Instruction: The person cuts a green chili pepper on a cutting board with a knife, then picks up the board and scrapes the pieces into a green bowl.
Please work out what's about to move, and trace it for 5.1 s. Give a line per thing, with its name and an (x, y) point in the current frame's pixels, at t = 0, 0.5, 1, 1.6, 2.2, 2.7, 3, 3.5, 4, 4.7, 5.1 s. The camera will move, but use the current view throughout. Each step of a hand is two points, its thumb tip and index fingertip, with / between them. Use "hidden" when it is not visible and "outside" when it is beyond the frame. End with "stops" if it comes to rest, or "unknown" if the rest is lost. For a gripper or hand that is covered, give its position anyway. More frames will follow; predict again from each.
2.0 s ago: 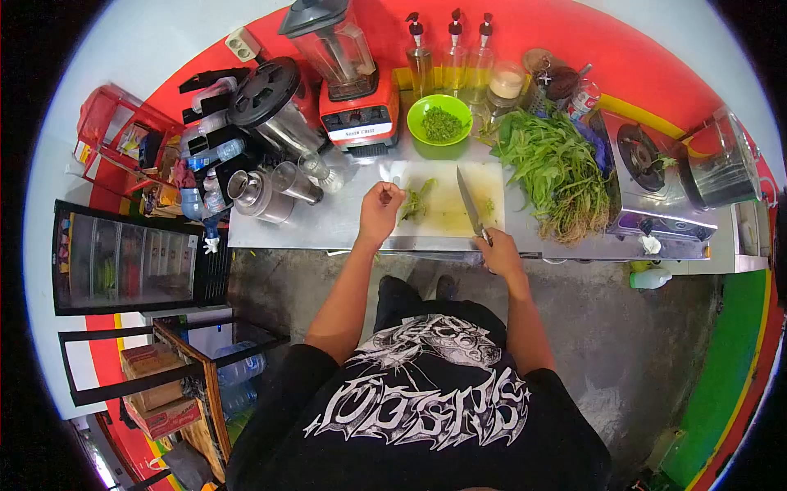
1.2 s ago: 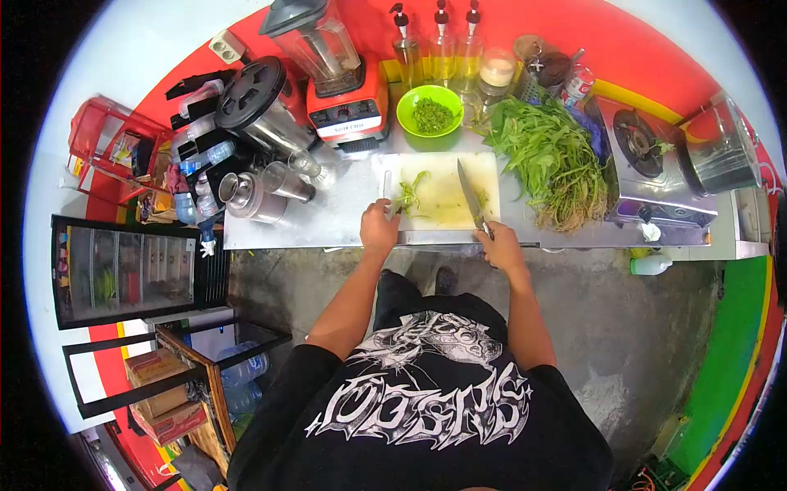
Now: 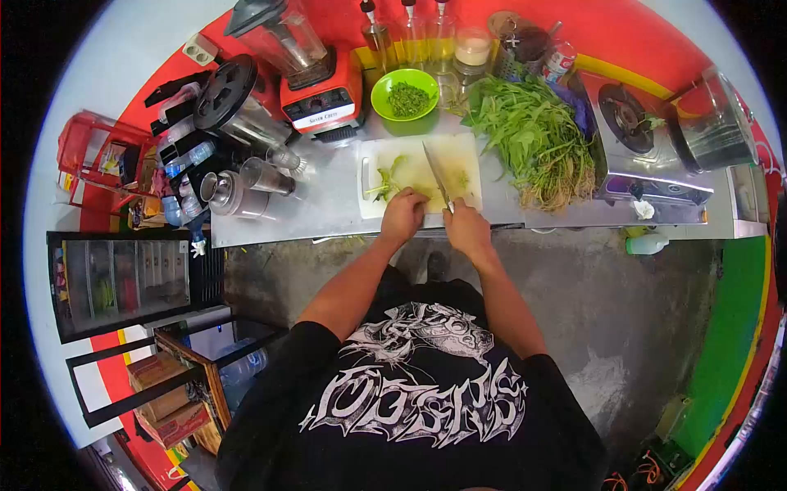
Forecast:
kitchen knife: (438, 176) (440, 179) (438, 180) (434, 178) (431, 176) (430, 175) (430, 175) (428, 177) stops
right hand: (447, 209)/(457, 206) (452, 216)/(460, 214) (452, 220)/(458, 213) (445, 215)/(458, 212) (441, 211)/(454, 208) (438, 209)/(452, 206) (437, 209)/(451, 207) (435, 210)/(449, 208) stops

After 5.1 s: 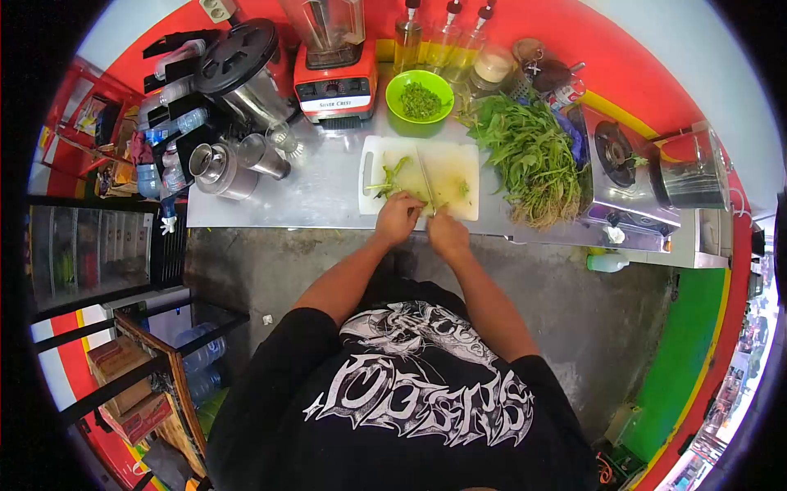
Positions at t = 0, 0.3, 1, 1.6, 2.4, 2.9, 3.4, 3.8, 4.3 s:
kitchen knife: (428, 179) (427, 183) (426, 179) (464, 182) (442, 181) (439, 178) stops
right hand: (431, 217)/(444, 215) (429, 218)/(442, 219) (426, 213)/(439, 216) (462, 214)/(473, 212) (443, 214)/(452, 215) (445, 213)/(452, 212) (441, 211)/(451, 210) (444, 220)/(449, 213) (443, 219)/(448, 210)

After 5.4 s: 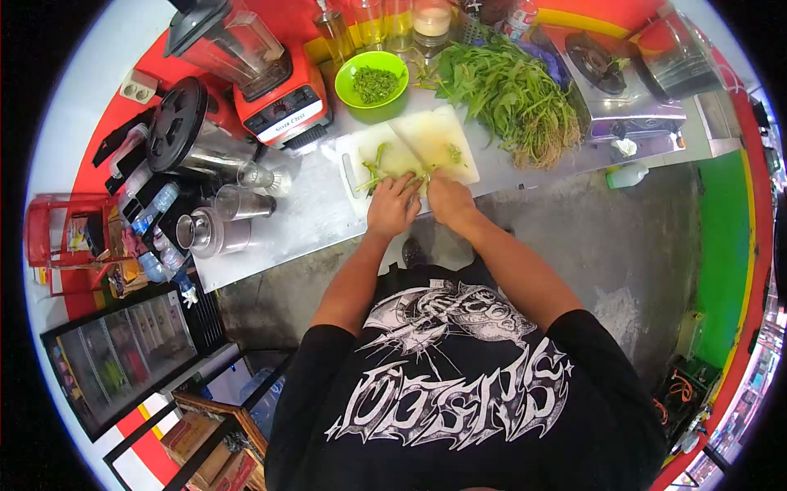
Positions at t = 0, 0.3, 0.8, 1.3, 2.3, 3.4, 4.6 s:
kitchen knife: (412, 151) (413, 156) (410, 153) (411, 153) (414, 164) (439, 166) (426, 163)
left hand: (416, 196)/(419, 178) (416, 196)/(418, 178) (414, 196)/(419, 178) (415, 195)/(418, 178) (413, 195)/(415, 179) (354, 192)/(353, 189) (409, 188)/(414, 178)
right hand: (438, 195)/(440, 182) (440, 201)/(442, 190) (436, 195)/(438, 186) (431, 194)/(440, 187) (437, 203)/(443, 199) (452, 199)/(466, 196) (440, 198)/(454, 196)

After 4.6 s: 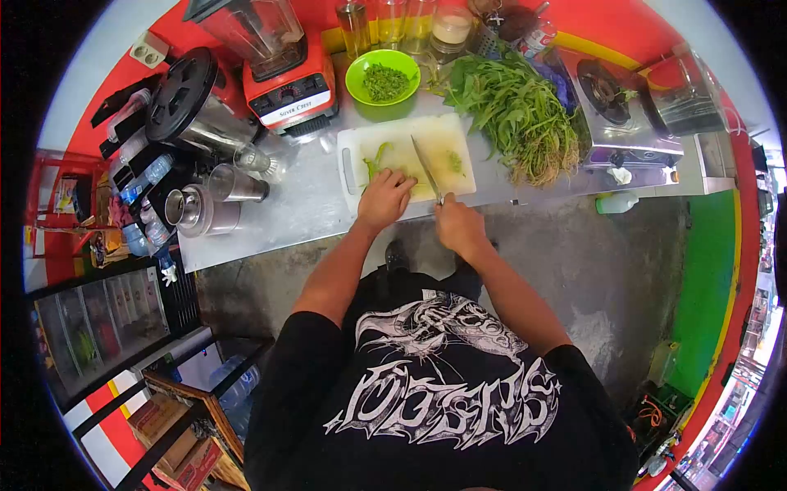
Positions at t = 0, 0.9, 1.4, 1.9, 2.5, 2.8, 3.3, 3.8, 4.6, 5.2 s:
kitchen knife: (427, 168) (424, 167) (424, 167) (424, 168) (422, 167) (420, 168) (416, 163) (413, 159) (411, 162) (405, 155)
left hand: (406, 191)/(412, 181) (405, 185)/(407, 165) (405, 185)/(402, 162) (406, 185)/(403, 163) (407, 185)/(404, 164) (408, 185)/(404, 163) (407, 184)/(402, 163) (407, 184)/(402, 162) (404, 182)/(402, 175) (400, 187)/(403, 179)
right hand: (436, 205)/(450, 204) (434, 205)/(446, 204) (432, 204)/(445, 204) (435, 202)/(447, 202) (432, 203)/(444, 204) (431, 204)/(444, 202) (427, 198)/(440, 198) (434, 200)/(439, 195) (429, 208)/(434, 200) (426, 198)/(431, 192)

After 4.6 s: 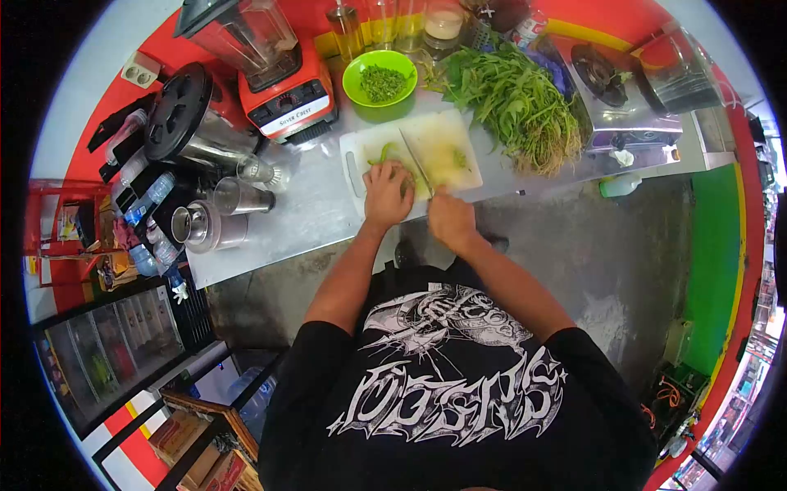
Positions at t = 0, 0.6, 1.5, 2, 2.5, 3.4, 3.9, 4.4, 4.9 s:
kitchen knife: (416, 161) (410, 154) (411, 161) (416, 162) (443, 154) (446, 158) (436, 156) (435, 161) (428, 153)
left hand: (410, 182)/(408, 175) (407, 186)/(409, 178) (413, 192)/(411, 180) (420, 185)/(412, 171) (413, 183)/(407, 171) (434, 176)/(432, 171) (426, 181)/(424, 174) (428, 176)/(427, 172) (426, 174)/(424, 172)
right hand: (438, 205)/(442, 197) (434, 196)/(439, 189) (436, 201)/(441, 195) (437, 200)/(447, 192) (456, 187)/(468, 181) (462, 193)/(475, 187) (451, 196)/(462, 190) (452, 196)/(463, 191) (452, 189)/(456, 185)

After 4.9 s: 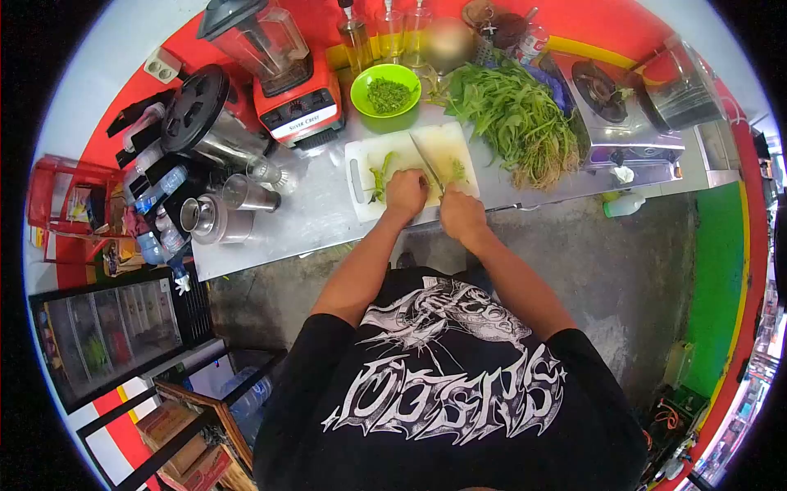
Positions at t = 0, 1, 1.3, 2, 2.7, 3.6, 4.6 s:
kitchen knife: (427, 163) (424, 166) (427, 171) (422, 167) (419, 164) (419, 167) (442, 169)
left hand: (425, 184)/(423, 182) (425, 186)/(424, 184) (422, 187)/(422, 183) (420, 184)/(420, 181) (419, 185)/(420, 183) (417, 185)/(420, 183) (359, 184)/(357, 176)
right hand: (448, 198)/(453, 194) (444, 212)/(449, 199) (446, 217)/(449, 202) (444, 214)/(446, 200) (442, 205)/(444, 191) (443, 215)/(445, 201) (450, 202)/(460, 196)

